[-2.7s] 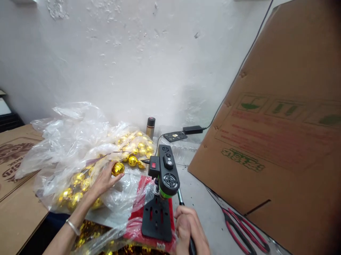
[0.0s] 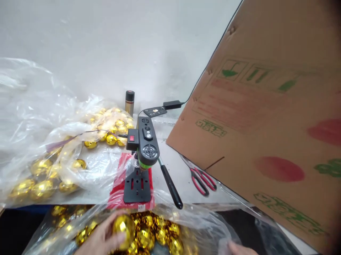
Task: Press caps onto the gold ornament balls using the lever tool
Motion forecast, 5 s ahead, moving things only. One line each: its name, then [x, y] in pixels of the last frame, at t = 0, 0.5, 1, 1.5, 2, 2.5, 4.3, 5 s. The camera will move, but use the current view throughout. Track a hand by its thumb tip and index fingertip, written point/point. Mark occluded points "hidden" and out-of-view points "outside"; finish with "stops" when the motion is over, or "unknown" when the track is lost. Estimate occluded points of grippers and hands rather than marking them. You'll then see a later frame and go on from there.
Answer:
gold faceted ornament ball: [123, 229] [129, 177] [135, 176] [133, 175] [136, 178] [138, 180] [141, 180] hidden
press lever with black grip: [170, 186] [170, 186] [170, 186] [170, 186] [170, 186] [171, 191] [162, 188] hidden
left hand: [124, 227]/[131, 217] [133, 176]/[128, 170] [138, 180]/[134, 169] [136, 179]/[131, 167] [138, 184]/[135, 171] [140, 187]/[139, 172] [141, 187]/[142, 172] unknown

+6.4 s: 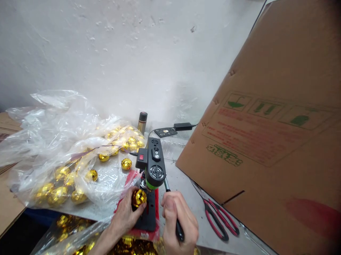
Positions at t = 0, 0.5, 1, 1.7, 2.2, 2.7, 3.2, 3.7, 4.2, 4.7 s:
gold faceted ornament ball: [126, 164] [126, 164] [126, 164] [126, 164] [126, 164] [126, 164] [126, 164] [123, 165] [137, 198] [141, 204]
press lever with black grip: [174, 215] [173, 217] [168, 211] [167, 211] [167, 212] [168, 216] [169, 215] [171, 215] [172, 214] [172, 217]
left hand: [143, 201]/[139, 190] [148, 211]/[147, 195] [148, 213]/[148, 196] [148, 213]/[148, 196] [148, 213]/[147, 195] [147, 211]/[147, 194] [127, 195]/[127, 181] [128, 167]/[126, 162] [141, 199]/[137, 190] [142, 210]/[140, 194]
right hand: [168, 199]/[161, 212] [168, 204]/[159, 221] [169, 212]/[156, 227] [168, 214]/[156, 227] [169, 216]/[156, 228] [166, 209]/[155, 221] unknown

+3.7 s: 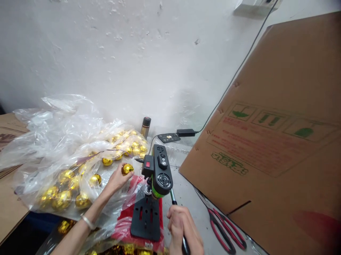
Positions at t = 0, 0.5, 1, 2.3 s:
gold faceted ornament ball: [127, 170] [140, 205] [145, 212] [149, 209]
left hand: [131, 172]/[129, 167] [144, 207]/[140, 196] [146, 218]/[143, 200] [149, 220]/[149, 203]

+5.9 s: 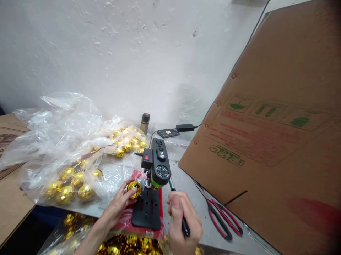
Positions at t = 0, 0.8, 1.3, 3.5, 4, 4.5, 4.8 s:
gold faceted ornament ball: [134, 189] [151, 197] [151, 197] hidden hidden hidden hidden
gold faceted ornament ball: [120, 152] [120, 152] [120, 152] [120, 152] [121, 150] [127, 169] [140, 192]
press lever with black grip: [180, 210] [179, 213] [175, 216] hidden hidden hidden [182, 202]
left hand: [136, 186]/[135, 180] [151, 206]/[149, 191] [151, 210]/[150, 195] [134, 215]/[135, 198] [124, 149]/[120, 149] [128, 161]/[130, 164] [140, 185]/[138, 183]
right hand: [174, 198]/[168, 213] [174, 201]/[167, 214] [173, 210]/[163, 221] unknown

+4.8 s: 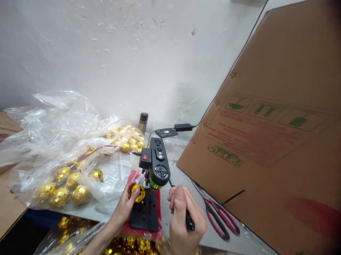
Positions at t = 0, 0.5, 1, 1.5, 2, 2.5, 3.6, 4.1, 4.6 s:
gold faceted ornament ball: [138, 193] [145, 194] [145, 201] [148, 201] [148, 201] [148, 201] [148, 200] [137, 221] hidden
press lever with black grip: [181, 205] [180, 212] [180, 214] [173, 215] [173, 215] [173, 215] [167, 215] [178, 213] [174, 214]
left hand: [138, 186]/[136, 183] [146, 198]/[144, 186] [146, 210]/[146, 193] [151, 210]/[150, 194] [149, 211]/[150, 193] [149, 212]/[150, 193] [150, 211]/[150, 194] [142, 233]/[138, 201] [97, 176]/[101, 170]
right hand: [177, 190]/[170, 209] [175, 198]/[169, 216] [175, 200]/[169, 218] [173, 209]/[163, 224] [172, 214]/[161, 224] [172, 215]/[162, 225] [166, 219]/[155, 225] [173, 199]/[164, 212] [170, 204]/[162, 218]

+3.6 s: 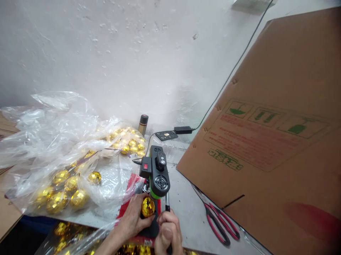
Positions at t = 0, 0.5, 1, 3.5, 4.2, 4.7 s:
gold faceted ornament ball: [148, 207] [138, 226] hidden hidden hidden hidden
gold faceted ornament ball: [95, 178] [95, 178] [91, 176] [147, 209] [147, 207] [137, 252]
press lever with black grip: [168, 224] [182, 223] [177, 223] [174, 223] [170, 223] [180, 225]
left hand: [150, 218]/[149, 200] [141, 241]/[138, 207] [96, 180]/[100, 174] [147, 219]/[149, 201] [147, 218]/[149, 200] [134, 253]/[142, 237]
right hand: [168, 228]/[157, 234] [176, 209]/[167, 222] [173, 214]/[164, 228] [174, 224]/[161, 237] [171, 227]/[159, 236] [176, 213]/[168, 219]

